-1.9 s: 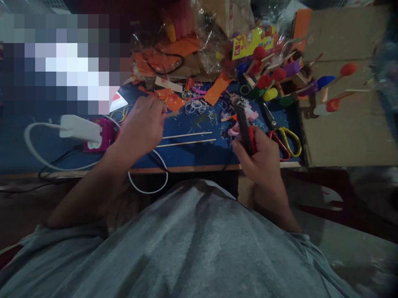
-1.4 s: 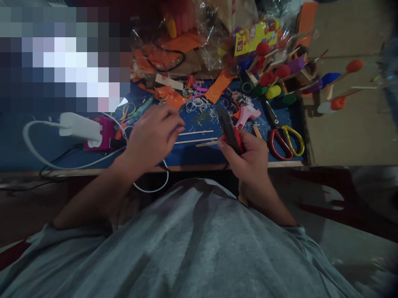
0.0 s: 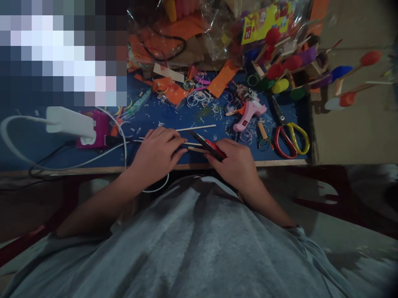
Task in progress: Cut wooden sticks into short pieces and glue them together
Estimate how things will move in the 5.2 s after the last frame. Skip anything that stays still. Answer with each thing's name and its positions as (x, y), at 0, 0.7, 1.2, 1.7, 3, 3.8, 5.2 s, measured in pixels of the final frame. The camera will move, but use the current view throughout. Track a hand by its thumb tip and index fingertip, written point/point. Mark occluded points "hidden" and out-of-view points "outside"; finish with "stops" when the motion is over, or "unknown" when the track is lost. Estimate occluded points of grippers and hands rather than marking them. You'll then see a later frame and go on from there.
red and black utility knife: (211, 147) (212, 148) (258, 144) (245, 146) (208, 139) (196, 141) (197, 141)
short flat wooden stick: (198, 150) (199, 152) (199, 152) (199, 152) (199, 152) (199, 152) (178, 144)
long thin wooden skewer: (182, 142) (174, 143) (215, 146) (219, 146) (200, 140) stops
left hand: (184, 149)/(186, 143) (193, 150)/(194, 151) (183, 145)/(185, 145) (194, 148)/(196, 146) (169, 142)/(174, 144) (164, 143)/(170, 142) (189, 184)/(193, 169)
right hand: (209, 154)/(214, 158) (208, 154)/(216, 160) (251, 149)/(255, 153) (238, 148)/(237, 146) (204, 141)/(200, 141) (192, 143)/(190, 144) (193, 142)/(191, 144)

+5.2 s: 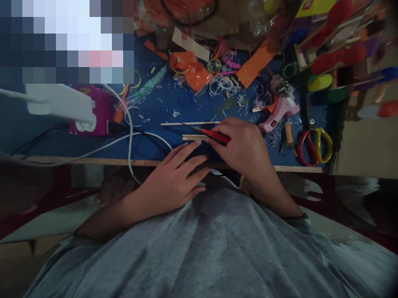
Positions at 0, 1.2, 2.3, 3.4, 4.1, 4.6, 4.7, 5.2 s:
red and black utility knife: (215, 136) (218, 136) (229, 136) (222, 164) (217, 159) stops
left hand: (204, 184)/(209, 168) (203, 177)/(203, 149) (204, 174)/(203, 143) (200, 162)/(206, 138) (201, 164)/(207, 139) (204, 166)/(207, 139) (203, 165)/(207, 139) (200, 163)/(207, 139)
right hand: (210, 137)/(207, 138) (209, 138)/(208, 139) (219, 138)/(213, 126) (218, 169)/(213, 139) (215, 167)/(208, 136) stops

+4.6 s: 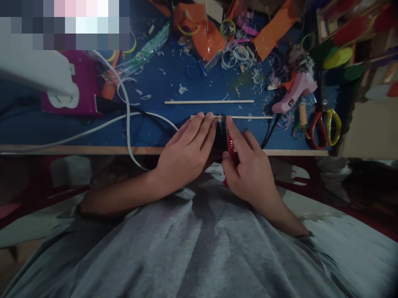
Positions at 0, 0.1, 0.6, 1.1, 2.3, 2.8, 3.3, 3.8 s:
left hand: (214, 152)/(217, 121) (213, 151)/(217, 121) (209, 149)/(217, 121) (210, 149)/(217, 121) (206, 141)/(218, 118) (209, 142)/(218, 117) (209, 142)/(216, 117) (207, 138)/(216, 117)

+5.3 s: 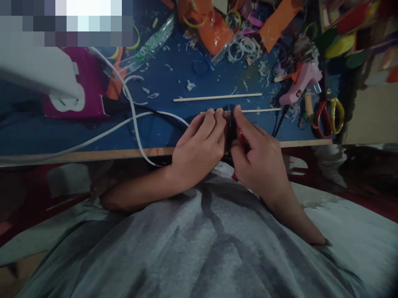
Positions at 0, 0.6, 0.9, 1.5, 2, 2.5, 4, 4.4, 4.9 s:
red and black utility knife: (237, 137) (237, 138) (237, 140) (236, 142) (234, 139) (240, 137) (242, 138) (251, 132) (246, 132)
long thin wooden skewer: (241, 111) (242, 111) (243, 111) (242, 112) (244, 111) (244, 110) (240, 105) (243, 101) (244, 101)
left hand: (215, 136)/(229, 113) (218, 137)/(226, 113) (218, 136)/(225, 113) (217, 138)/(225, 113) (221, 141)/(225, 113) (194, 131)/(193, 102) (211, 124)/(207, 128) (215, 121)/(210, 128) (213, 121)/(211, 130)
right hand: (237, 144)/(230, 110) (234, 146)/(230, 108) (234, 147)/(230, 109) (236, 146)/(231, 109) (235, 147)/(230, 110) (239, 147)/(231, 110) (245, 142)/(229, 115) (252, 143)/(242, 111) (249, 143)/(236, 113)

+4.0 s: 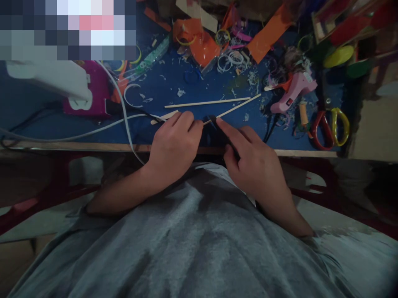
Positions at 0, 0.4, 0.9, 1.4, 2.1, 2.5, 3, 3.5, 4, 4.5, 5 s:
red and black utility knife: (227, 142) (235, 137) (231, 137) (223, 133) (220, 132) (218, 131) (219, 133) (217, 132) (219, 135) stops
left hand: (197, 128)/(196, 131) (201, 125)/(199, 131) (199, 125)/(200, 134) (203, 124)/(205, 125) (204, 122)/(205, 128) (203, 120)/(202, 129) (201, 121)/(202, 123) (201, 123)/(202, 121) (209, 139)/(210, 112) stops
right hand: (230, 147)/(216, 121) (236, 148)/(227, 117) (233, 148)/(223, 119) (231, 147)/(218, 119) (230, 148)/(218, 118) (228, 148)/(217, 115) (230, 147)/(218, 117) (226, 146)/(215, 113) (229, 149)/(219, 119) stops

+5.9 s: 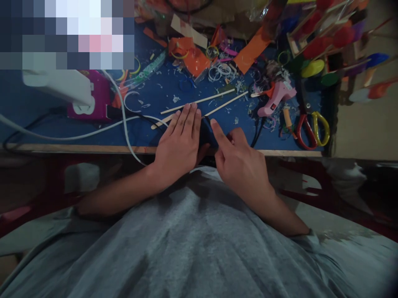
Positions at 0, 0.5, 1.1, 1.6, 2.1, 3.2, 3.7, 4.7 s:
red and black utility knife: (212, 137) (212, 138) (216, 131) (212, 131) (210, 130) (207, 127) (208, 130) (206, 126)
right hand: (221, 148)/(211, 121) (222, 149)/(211, 123) (222, 143)/(214, 118) (220, 143)/(209, 118) (219, 143)/(209, 117) (217, 139)/(206, 112) (217, 144)/(207, 117) (215, 136)/(205, 109)

